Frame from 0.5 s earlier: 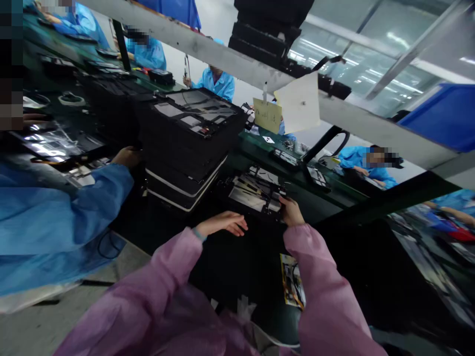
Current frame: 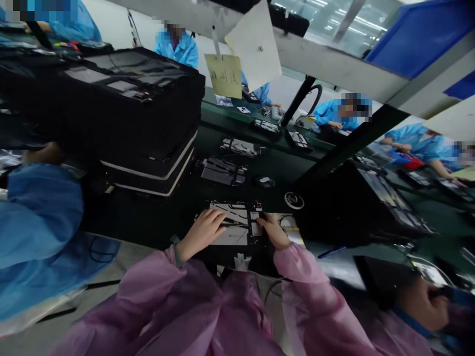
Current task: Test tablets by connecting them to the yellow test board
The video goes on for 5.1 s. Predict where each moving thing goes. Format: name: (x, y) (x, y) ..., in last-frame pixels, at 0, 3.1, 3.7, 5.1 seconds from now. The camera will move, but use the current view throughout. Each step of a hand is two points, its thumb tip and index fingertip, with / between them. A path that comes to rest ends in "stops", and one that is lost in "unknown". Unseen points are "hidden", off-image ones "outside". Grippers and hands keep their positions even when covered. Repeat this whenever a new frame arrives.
black tablet: (230, 223) (227, 226) (247, 226) (247, 226)
orange test cable: hidden hidden (294, 232) (283, 233)
left hand: (226, 226)/(229, 216) (189, 226)/(188, 213) (280, 233)/(279, 234) (271, 231)/(270, 232)
right hand: (256, 215)/(255, 209) (256, 225)/(254, 221) (290, 229)/(285, 228) (282, 229)/(277, 226)

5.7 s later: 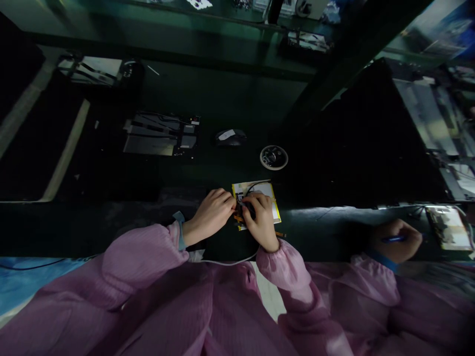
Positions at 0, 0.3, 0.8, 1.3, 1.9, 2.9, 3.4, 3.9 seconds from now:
orange test cable: (239, 218) (238, 217) (238, 218) (238, 218) (239, 218) (242, 225) (242, 229) (242, 229)
black cable with plug: (258, 183) (258, 183) (258, 183) (258, 183) (258, 183) (254, 192) (279, 228) (293, 226)
left hand: (233, 208)/(232, 209) (232, 208)/(232, 209) (232, 208)/(232, 210) (232, 208)/(232, 210) (234, 208)/(233, 210) (230, 230)/(231, 222) (244, 253)/(248, 255) (227, 241)/(228, 243)
right hand: (244, 206)/(241, 201) (244, 207)/(240, 202) (244, 206)/(240, 202) (245, 206)/(241, 202) (249, 212)/(241, 204) (264, 208)/(259, 208) (278, 235)/(276, 226) (248, 248)/(250, 244)

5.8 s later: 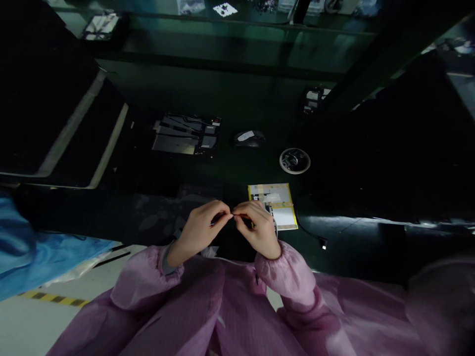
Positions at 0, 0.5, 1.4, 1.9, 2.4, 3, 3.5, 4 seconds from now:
black tablet: (177, 212) (177, 212) (175, 218) (162, 219) (162, 217) (174, 196) (180, 194) hidden
left hand: (229, 214)/(228, 218) (232, 216)/(231, 218) (134, 212)/(138, 199) (129, 195)/(138, 193) (127, 182)/(143, 182) (137, 171)/(155, 172) (138, 168)/(157, 172) unknown
right hand: (237, 215)/(232, 216) (238, 219)/(235, 216) (274, 201)/(270, 193) (221, 271)/(212, 255) (198, 238)/(188, 222) (234, 251)/(227, 237) (148, 181)/(147, 167) (138, 168)/(130, 165)

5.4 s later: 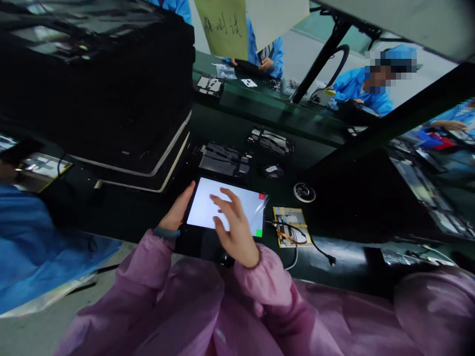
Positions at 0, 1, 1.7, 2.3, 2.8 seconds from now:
left hand: (198, 183)/(211, 188) (206, 191)/(206, 186) (204, 190)/(205, 186) stops
right hand: (227, 220)/(215, 207) (263, 247)/(262, 232) (249, 249)/(247, 235) (238, 249)/(233, 235) (232, 245)/(227, 232)

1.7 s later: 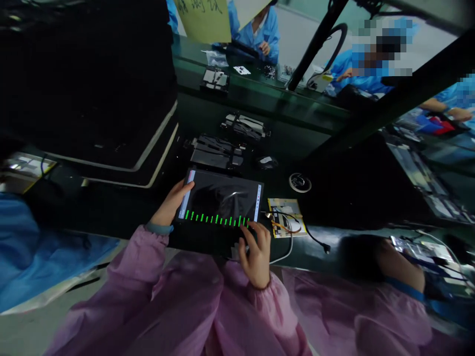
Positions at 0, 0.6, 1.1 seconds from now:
right hand: (243, 240)/(240, 226) (232, 240)/(226, 227) (225, 237)/(220, 224)

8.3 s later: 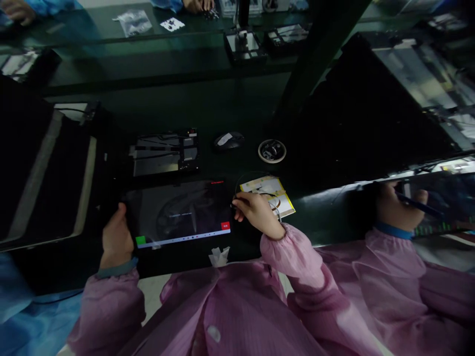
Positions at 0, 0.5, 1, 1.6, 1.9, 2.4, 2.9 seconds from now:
black cable with plug: (260, 192) (264, 197) (265, 201) (265, 201) (266, 199) (252, 208) (252, 208)
right hand: (233, 201)/(233, 208) (236, 208)/(231, 202) (235, 206)/(231, 203) (234, 206)/(232, 203) (243, 201)/(241, 199) (142, 267)/(129, 253) (195, 262)/(183, 252)

